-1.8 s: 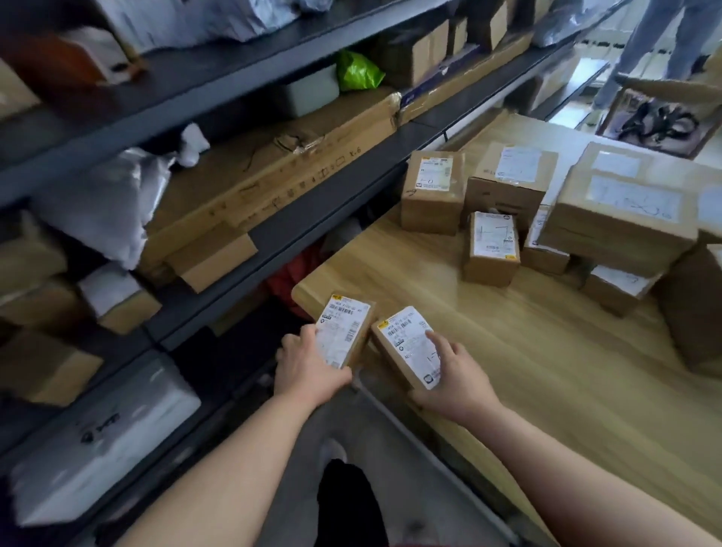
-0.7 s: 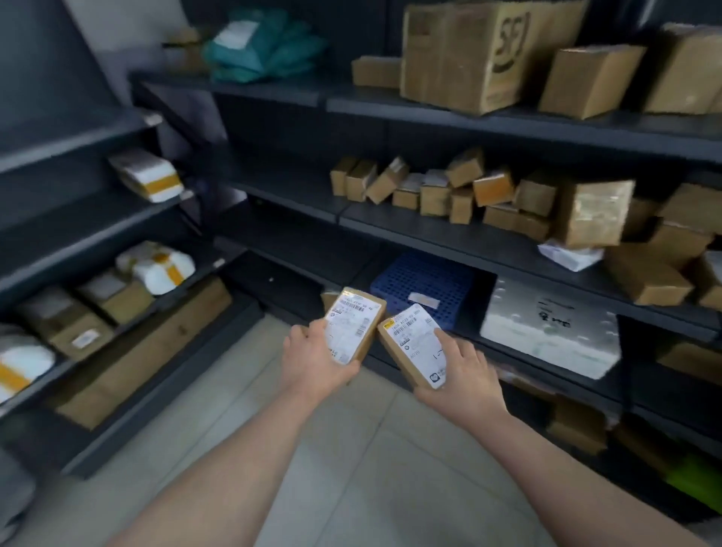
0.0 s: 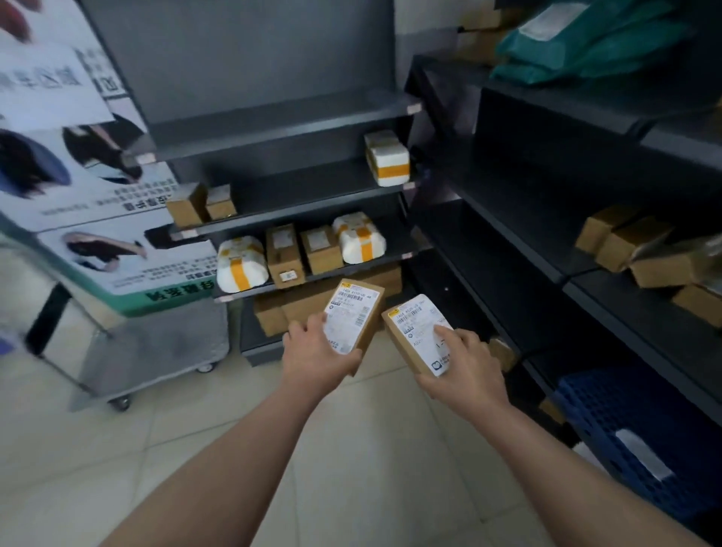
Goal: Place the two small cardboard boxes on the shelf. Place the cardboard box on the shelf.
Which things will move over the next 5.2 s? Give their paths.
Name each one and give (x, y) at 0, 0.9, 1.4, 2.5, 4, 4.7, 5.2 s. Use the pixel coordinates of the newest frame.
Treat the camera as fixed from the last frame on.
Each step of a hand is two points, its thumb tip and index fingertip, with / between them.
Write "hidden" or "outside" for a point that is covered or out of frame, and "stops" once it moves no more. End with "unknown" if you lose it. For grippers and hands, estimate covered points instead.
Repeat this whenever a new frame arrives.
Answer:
small cardboard box with white label: (353, 317) (246, 237) (251, 200) (251, 189) hidden hidden hidden
small cardboard box with white label: (420, 334) (289, 232) (290, 193) (279, 182) hidden hidden hidden
left hand: (360, 352)/(321, 311) (252, 253)/(223, 240) (259, 210)/(234, 204) (254, 203)/(251, 181) (403, 346)/(429, 349) outside unknown
right hand: (416, 370)/(439, 320) (289, 253)/(304, 223) (289, 207)/(300, 186) (283, 194)/(277, 181) (413, 415)/(447, 405) outside unknown

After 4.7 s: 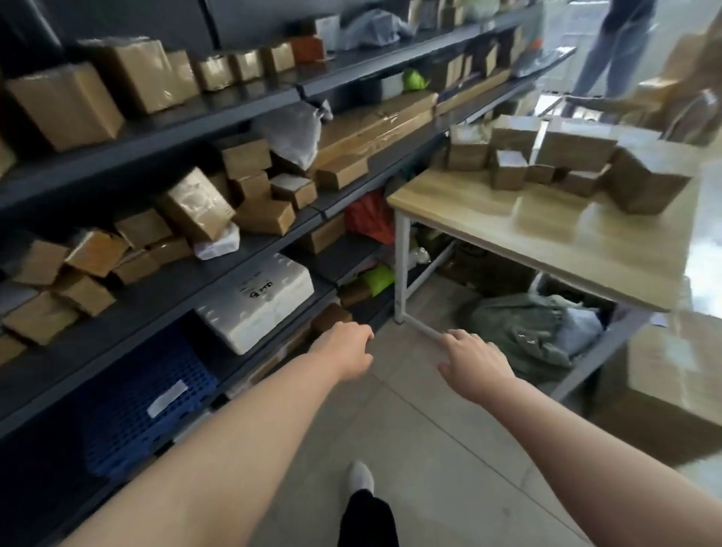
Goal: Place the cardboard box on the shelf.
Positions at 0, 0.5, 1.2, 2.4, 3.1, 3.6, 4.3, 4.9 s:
medium cardboard box marked 1-8: (578, 144) (578, 144) (578, 144) (583, 133) (586, 154) (582, 178) (557, 214) (528, 216)
left hand: (371, 350)/(373, 330) (426, 241)/(430, 231) (480, 179)/(481, 173) (550, 120)/(555, 113) (576, 126)/(569, 129) (572, 152)/(563, 148) (553, 188)/(550, 186) (517, 195)/(509, 198)
right hand: (439, 362)/(437, 337) (482, 270)/(487, 254) (526, 192)/(533, 183) (568, 141)/(585, 137) (589, 135)/(606, 149) (588, 164)/(608, 162) (577, 198)/(596, 200) (545, 199)/(559, 195)

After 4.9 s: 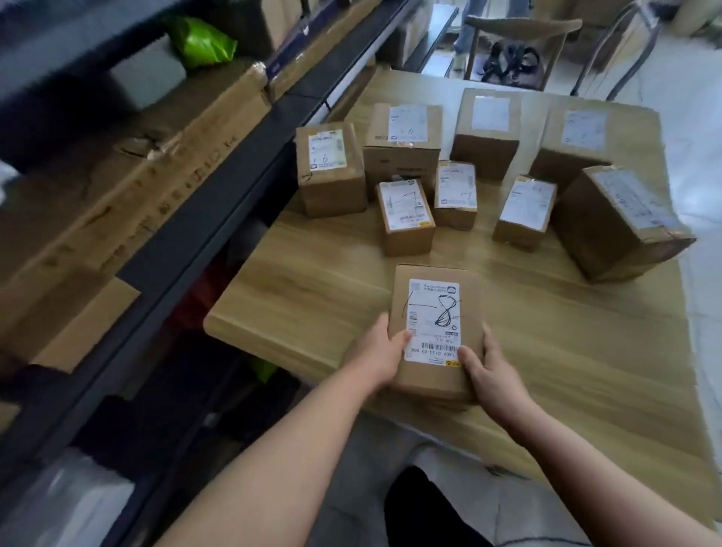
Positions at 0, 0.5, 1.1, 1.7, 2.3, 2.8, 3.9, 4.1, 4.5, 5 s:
medium cardboard box marked 1-8: (434, 329) outside outside hidden hidden hidden hidden hidden hidden hidden
left hand: (408, 328)/(397, 318) outside/(163, 526) outside unknown
right hand: (460, 348)/(480, 318) outside/(233, 488) outside unknown

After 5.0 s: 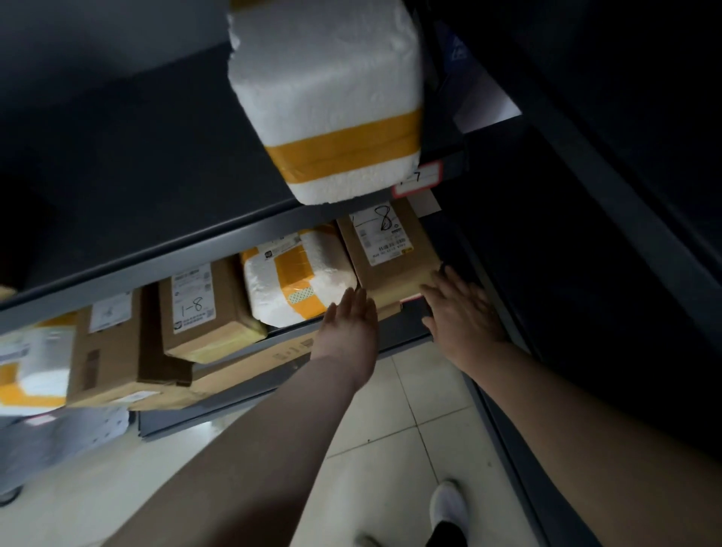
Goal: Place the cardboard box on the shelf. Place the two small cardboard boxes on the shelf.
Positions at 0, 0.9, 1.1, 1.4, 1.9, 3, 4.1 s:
left hand: (357, 336)/(369, 284) outside unknown
right hand: (423, 312)/(419, 278) outside unknown

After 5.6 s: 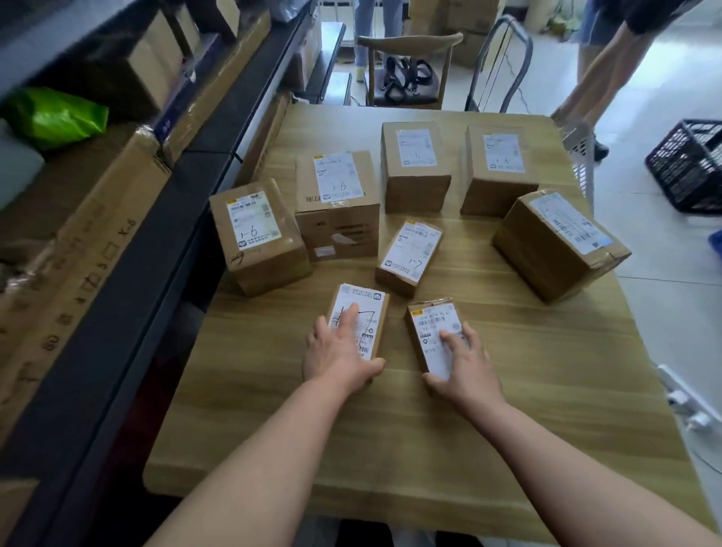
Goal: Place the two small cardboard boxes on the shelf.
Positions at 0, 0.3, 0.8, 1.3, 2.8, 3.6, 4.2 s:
small cardboard box with large 1-7 marking: (358, 323) (346, 354) (341, 502) outside hidden hidden hidden
small cardboard box with yellow-cornered label: (437, 337) (422, 350) (405, 432) outside hidden hidden hidden
left hand: (383, 359)/(353, 304) (379, 389)/(335, 336) (392, 541)/(313, 499) outside unknown
right hand: (424, 375)/(442, 330) (426, 395)/(424, 340) (436, 476)/(397, 416) outside unknown

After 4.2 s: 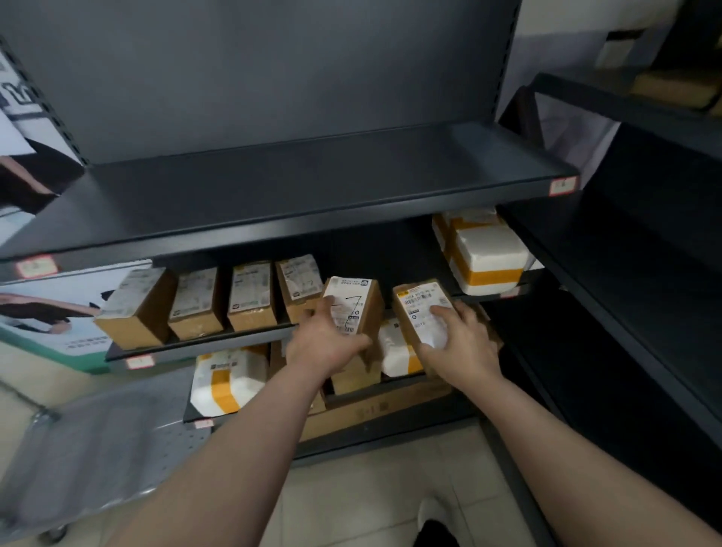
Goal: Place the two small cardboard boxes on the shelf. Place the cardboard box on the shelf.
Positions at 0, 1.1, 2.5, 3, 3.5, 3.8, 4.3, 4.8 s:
small cardboard box with large 1-7 marking: (352, 315) (351, 268) hidden hidden hidden hidden hidden hidden
small cardboard box with yellow-cornered label: (426, 319) (391, 266) hidden hidden hidden hidden hidden hidden
left hand: (367, 337)/(331, 295) (374, 266)/(344, 246) outside unknown
right hand: (417, 344)/(434, 303) (389, 270)/(384, 251) outside unknown

